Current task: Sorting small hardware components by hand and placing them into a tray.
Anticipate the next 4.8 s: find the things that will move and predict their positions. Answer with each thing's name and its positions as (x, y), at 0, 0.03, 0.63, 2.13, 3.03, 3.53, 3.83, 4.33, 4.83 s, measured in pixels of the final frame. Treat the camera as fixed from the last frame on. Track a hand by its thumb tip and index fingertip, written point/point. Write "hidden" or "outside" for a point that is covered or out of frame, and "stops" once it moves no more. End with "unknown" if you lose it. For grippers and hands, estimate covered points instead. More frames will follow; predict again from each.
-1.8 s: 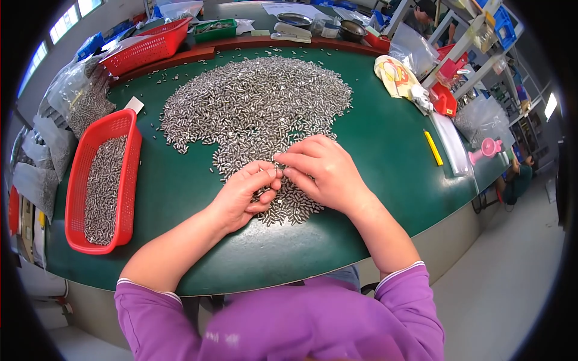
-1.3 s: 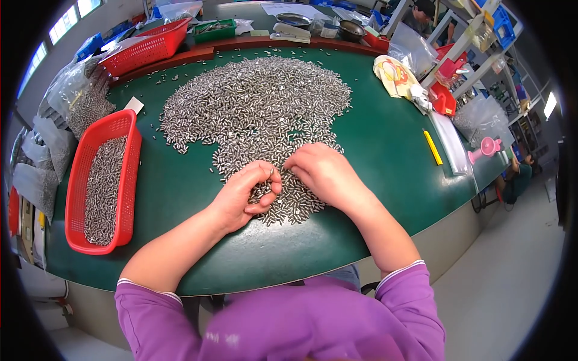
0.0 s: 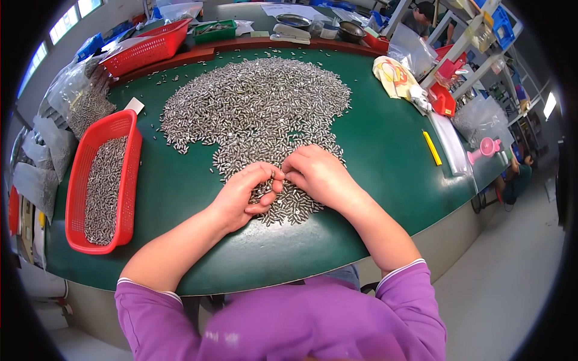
handful of small metal pins: (262, 190) (262, 190) (258, 190) (252, 194) stops
left hand: (269, 172)/(278, 176) (269, 172)/(278, 176) (260, 158)/(267, 176) (263, 170)/(268, 173) (259, 171)/(262, 176) stops
right hand: (291, 177)/(289, 169) (292, 176)/(290, 168) (291, 170)/(291, 165) (282, 168)/(283, 161) (277, 181)/(278, 171) (272, 170)/(274, 163) (278, 164)/(277, 159) (280, 175)/(271, 155) (281, 166)/(283, 161)

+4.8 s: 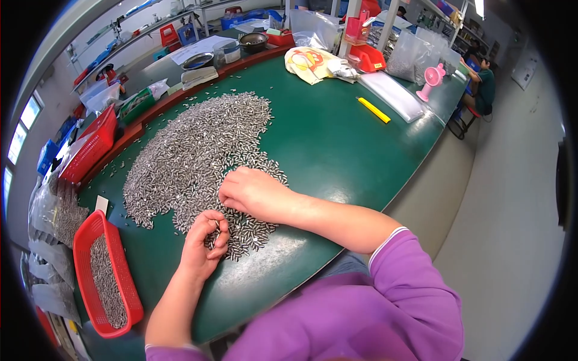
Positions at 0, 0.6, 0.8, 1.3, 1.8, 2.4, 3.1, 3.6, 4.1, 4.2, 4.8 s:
right hand: (228, 205)/(227, 199) (222, 216)/(216, 209) (232, 212)/(224, 203) (247, 210)/(239, 199) (229, 199)/(229, 193) (219, 218)/(217, 211) (234, 210)/(234, 205) (220, 219)/(209, 209) (219, 220)/(199, 205) (220, 216)/(202, 200) (230, 205)/(225, 201)

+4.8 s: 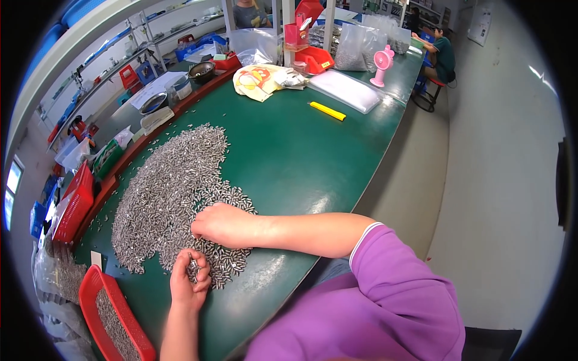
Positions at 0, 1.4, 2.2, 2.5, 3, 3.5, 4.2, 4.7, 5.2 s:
right hand: (205, 237)/(201, 234) (212, 230)/(208, 226) (216, 239)/(212, 234) (214, 230)/(209, 228) (218, 233)/(215, 231) (218, 231)/(215, 229) (201, 248)/(187, 246) (207, 243)/(203, 237) (201, 235)/(200, 230)

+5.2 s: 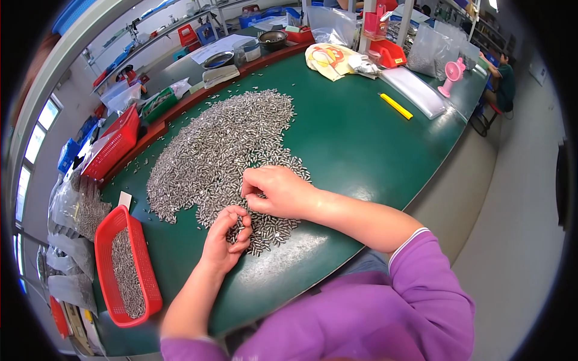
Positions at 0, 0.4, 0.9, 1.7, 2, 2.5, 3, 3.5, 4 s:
right hand: (250, 198)/(251, 192) (246, 211)/(243, 206) (248, 213)/(244, 204) (249, 215)/(244, 207) (248, 211)/(243, 203) (254, 213)/(250, 203) (250, 203)/(250, 198) (244, 210)/(241, 205) (253, 212)/(251, 204)

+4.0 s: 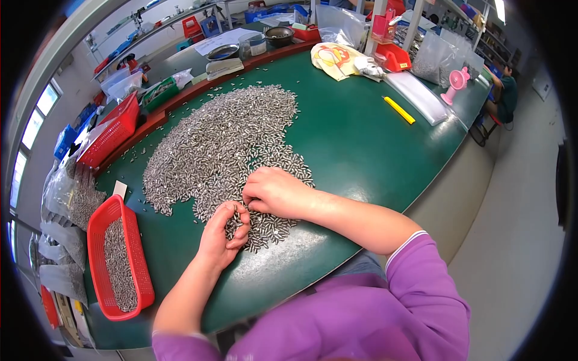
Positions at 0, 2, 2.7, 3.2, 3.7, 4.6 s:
right hand: (252, 207)/(250, 200) (253, 208)/(244, 198) (243, 194)/(243, 189) (242, 199)/(241, 191) (242, 208)/(234, 201) (253, 208)/(251, 203)

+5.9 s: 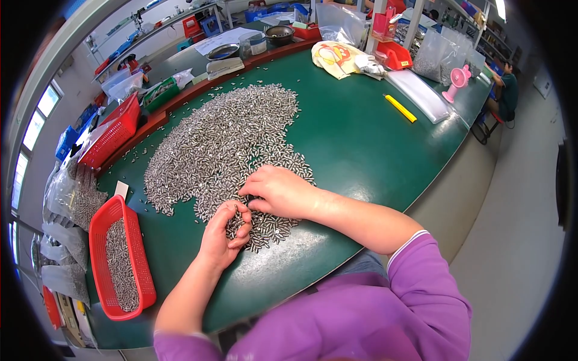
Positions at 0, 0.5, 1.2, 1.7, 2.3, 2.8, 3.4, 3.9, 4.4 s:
right hand: (254, 204)/(248, 195) (254, 206)/(252, 203) (244, 204)/(231, 192) (245, 213)/(224, 195) (257, 204)/(257, 201) (247, 199)/(237, 191) (252, 197)/(231, 182) (261, 200)/(259, 195) (249, 209)/(245, 202)

